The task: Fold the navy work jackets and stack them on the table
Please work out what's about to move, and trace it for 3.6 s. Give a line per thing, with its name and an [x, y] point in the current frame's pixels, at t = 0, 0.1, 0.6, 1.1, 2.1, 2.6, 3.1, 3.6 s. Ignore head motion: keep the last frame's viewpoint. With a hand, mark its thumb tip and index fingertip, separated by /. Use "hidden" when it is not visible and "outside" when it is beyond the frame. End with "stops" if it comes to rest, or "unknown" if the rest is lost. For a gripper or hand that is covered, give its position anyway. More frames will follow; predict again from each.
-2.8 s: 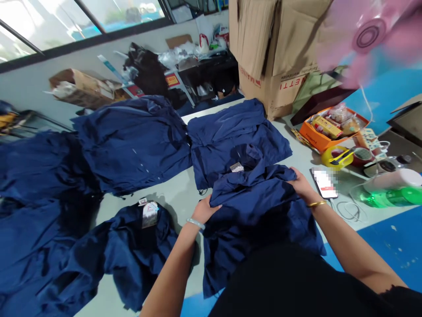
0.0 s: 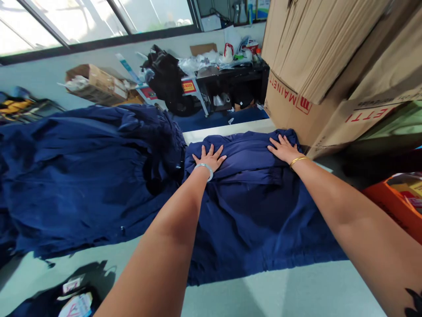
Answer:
navy work jacket: [254, 207] [254, 205] [264, 220] stops
navy work jacket: [66, 301] [66, 301] [66, 301] outside outside hidden outside outside
left hand: [223, 155]/[221, 145] [219, 155]/[216, 143] outside outside outside outside outside outside
right hand: [266, 146]/[269, 139] [270, 145]/[271, 137] outside/[226, 302] outside outside outside outside outside

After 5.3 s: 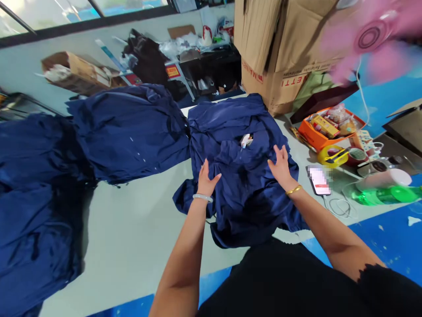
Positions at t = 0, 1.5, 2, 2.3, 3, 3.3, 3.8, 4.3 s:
navy work jacket: [245, 189] [249, 196] [247, 200] [248, 201] [251, 201] [247, 200] [245, 196] [247, 202]
left hand: [218, 176]/[206, 161] [195, 203]/[195, 204] [207, 223]/[196, 224] [212, 235]/[205, 232] [232, 231]/[230, 218] [230, 226]/[227, 214] [227, 219]/[225, 207] [231, 236]/[232, 226]
right hand: [269, 163]/[272, 148] [272, 214]/[267, 200] [269, 208]/[265, 198] [268, 206]/[266, 196] [265, 174]/[266, 169] [260, 193]/[259, 184] [290, 215]/[286, 203] [275, 230]/[270, 219]

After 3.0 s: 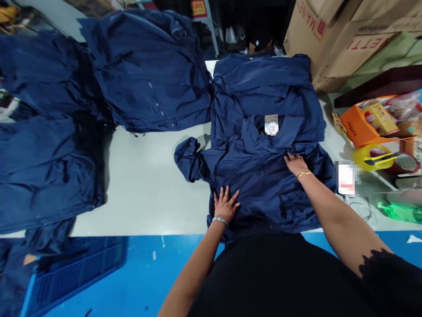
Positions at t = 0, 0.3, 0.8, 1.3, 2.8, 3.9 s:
left hand: [238, 203]/[238, 191] [237, 198]/[236, 187] [236, 192]/[236, 180] [238, 208]/[240, 199] [222, 169]/[230, 164] [227, 164]/[219, 152]
right hand: [285, 157]/[286, 152] [276, 176]/[277, 166] [302, 204]/[300, 192] [282, 213]/[279, 202] [269, 180]/[264, 179] [282, 183]/[283, 180]

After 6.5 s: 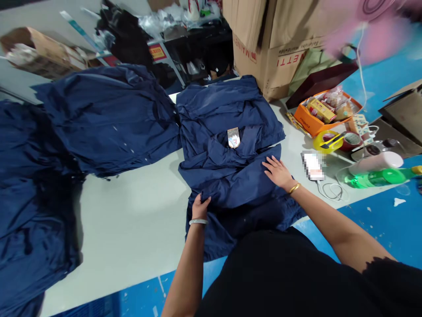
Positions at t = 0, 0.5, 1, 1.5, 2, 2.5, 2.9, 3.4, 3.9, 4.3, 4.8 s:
navy work jacket: [241, 192] [239, 190] [235, 184] [234, 180] [235, 180] [236, 183] [235, 184] [234, 183] [234, 181] [237, 187] [238, 192]
right hand: [267, 171]/[264, 164] [246, 150]/[244, 152] [233, 140]/[238, 127] [237, 134]/[238, 134] [239, 146]/[239, 147] [238, 149]/[240, 149] [235, 150]/[238, 151] [237, 148]/[239, 150] [247, 136]/[248, 133] [265, 160]/[266, 145] [265, 166]/[265, 166]

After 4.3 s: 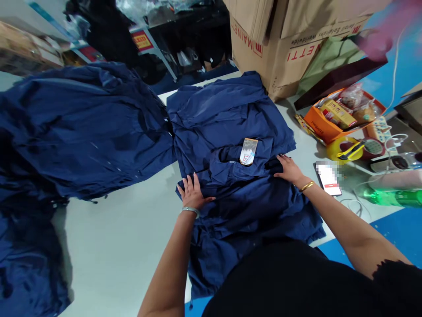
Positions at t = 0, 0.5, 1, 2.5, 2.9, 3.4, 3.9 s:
navy work jacket: [245, 207] [245, 210] [248, 210] [254, 174] [251, 173] [255, 174] [227, 113]
left hand: [214, 195]/[194, 174] [208, 205]/[207, 195] [198, 216]/[202, 200] [244, 181]/[241, 174] [207, 169]/[201, 162] [215, 176]/[212, 176] [167, 83]/[161, 87]
right hand: [275, 173]/[276, 156] [276, 181]/[275, 180] [295, 188]/[292, 184] [275, 119]/[274, 118] [270, 130]/[270, 127] [278, 129]/[276, 127] [253, 39]/[256, 34]

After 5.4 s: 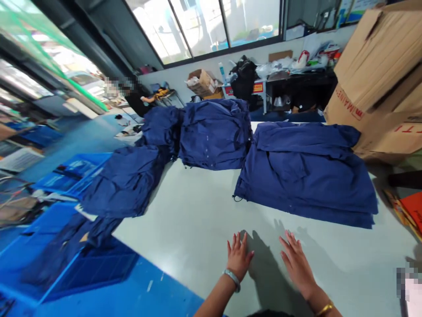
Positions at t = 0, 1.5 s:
left hand: [248, 253]/[246, 234] [169, 216]/[168, 208]
right hand: [283, 253]/[276, 239] [229, 228]/[233, 219]

